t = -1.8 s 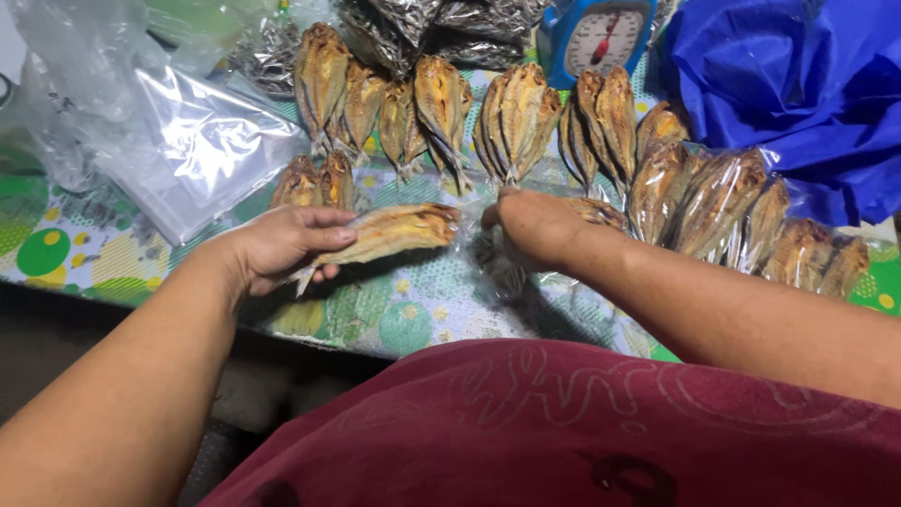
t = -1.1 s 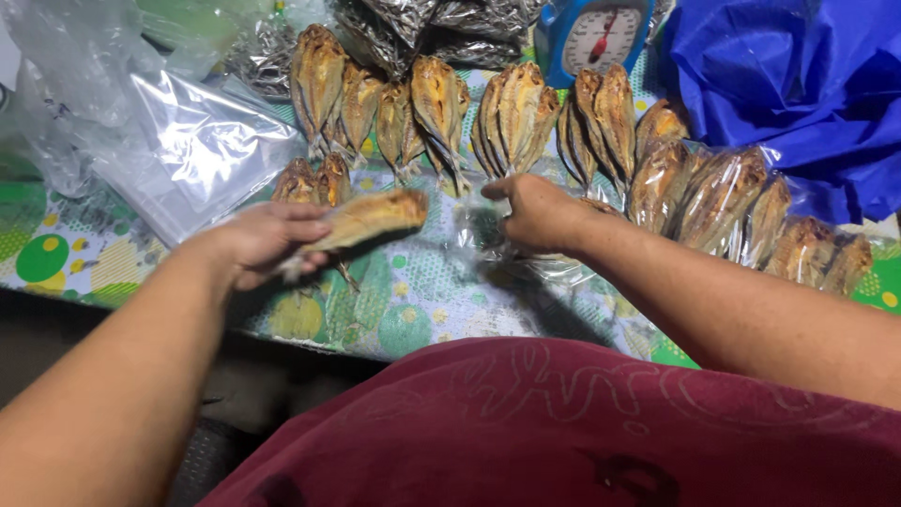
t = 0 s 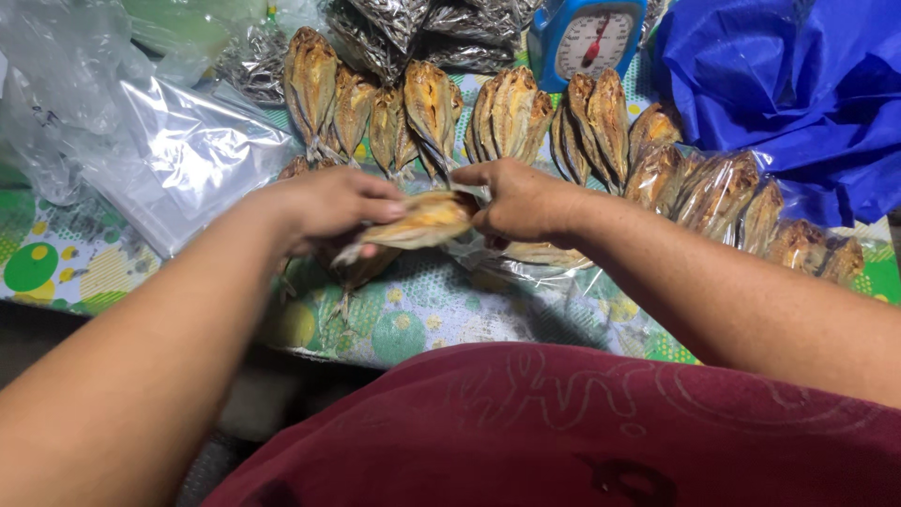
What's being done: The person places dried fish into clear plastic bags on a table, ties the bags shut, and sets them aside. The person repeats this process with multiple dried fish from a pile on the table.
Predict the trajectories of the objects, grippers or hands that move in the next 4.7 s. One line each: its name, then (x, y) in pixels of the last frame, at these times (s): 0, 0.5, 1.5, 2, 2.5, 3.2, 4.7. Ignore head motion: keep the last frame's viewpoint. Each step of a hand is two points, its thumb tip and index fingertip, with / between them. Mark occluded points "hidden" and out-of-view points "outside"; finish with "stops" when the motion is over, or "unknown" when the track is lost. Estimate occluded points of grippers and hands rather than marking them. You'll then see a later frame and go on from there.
clear plastic bag of dried fish: (532, 259) (538, 263) (528, 235) (528, 235) (528, 235) (558, 240) (551, 245)
small split dried fish: (415, 224) hidden hidden hidden (555, 233) stops
left hand: (397, 209)/(410, 209) (500, 235)/(515, 222) (324, 208)/(308, 210) (379, 257)/(347, 225) (410, 234)/(403, 221) (501, 266)/(501, 256) (498, 251)/(492, 272)
right hand: (477, 229)/(452, 179) (475, 240)/(450, 182) (525, 255)/(545, 200) (521, 260)/(544, 197) (563, 279)/(616, 186) (556, 279)/(588, 198) (592, 153)/(628, 93)

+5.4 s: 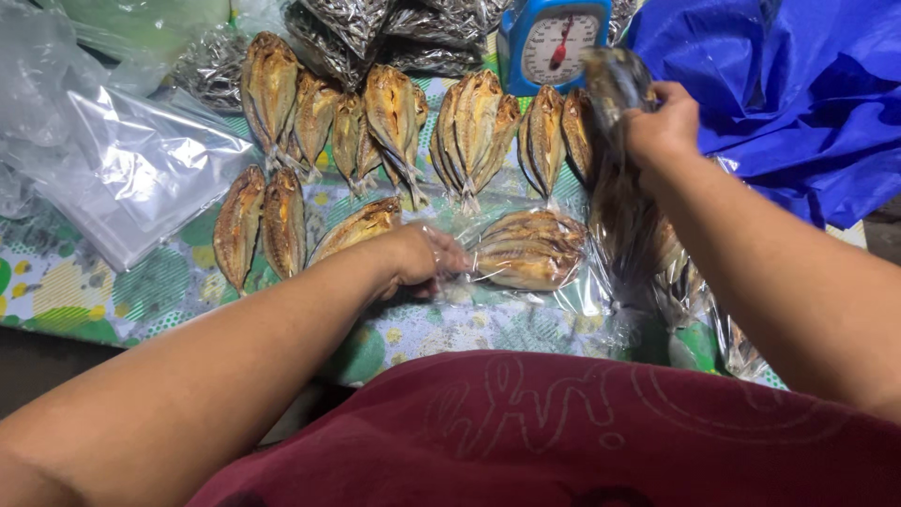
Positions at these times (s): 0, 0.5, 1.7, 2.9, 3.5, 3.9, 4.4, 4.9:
clear plastic bag of dried fish: (521, 253) (509, 253) (509, 253) (534, 234) (525, 245) (502, 244) (536, 233) (539, 227)
small split dried fish: (524, 245) (436, 234) (592, 106) stops
long golden dried fish: (353, 230) (353, 230) (353, 230) (353, 230) (353, 230) (353, 230) (353, 241) (428, 254)
broad split dried fish: (617, 99) (562, 125) (615, 141) hidden hidden hidden hidden hidden
left hand: (468, 264)/(471, 269) (385, 217)/(388, 229) (551, 155)/(545, 180) (458, 247)/(468, 243) (489, 256)/(483, 246) (348, 251)/(318, 227) (324, 235)/(323, 234) (395, 248)/(410, 236)
right hand: (627, 111)/(650, 83) (563, 167)/(599, 116) (605, 155)/(601, 152) (447, 253)/(446, 258) (523, 273)/(542, 214) (515, 254)/(529, 203) (449, 252)/(455, 240) (473, 253)/(465, 232)

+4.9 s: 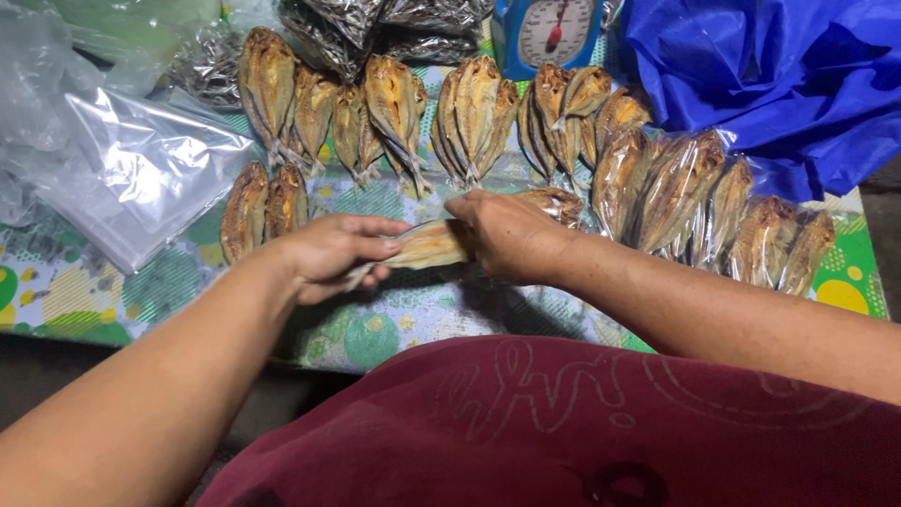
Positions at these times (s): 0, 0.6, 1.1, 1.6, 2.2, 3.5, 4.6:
clear plastic bag of dried fish: (535, 218) (545, 220) (540, 214) (497, 222) (497, 214) (499, 229) (499, 229)
long golden dried fish: (425, 246) (456, 230) (547, 202) (506, 200) stops
dried fish with silvery skin: (621, 113) (621, 113) (621, 113) (621, 113) (621, 113) (602, 116) (596, 65)
left hand: (392, 246)/(407, 233) (422, 230)/(437, 216) (473, 204)/(488, 201) (433, 204)/(439, 190) (308, 266)/(241, 243) (384, 232)/(378, 239) (345, 238)/(342, 246)
right hand: (470, 246)/(462, 226) (486, 243)/(449, 192) (449, 257)/(419, 186) (509, 251)/(511, 188) (515, 256)/(526, 177) (577, 137)/(614, 109) (592, 99)/(588, 92)

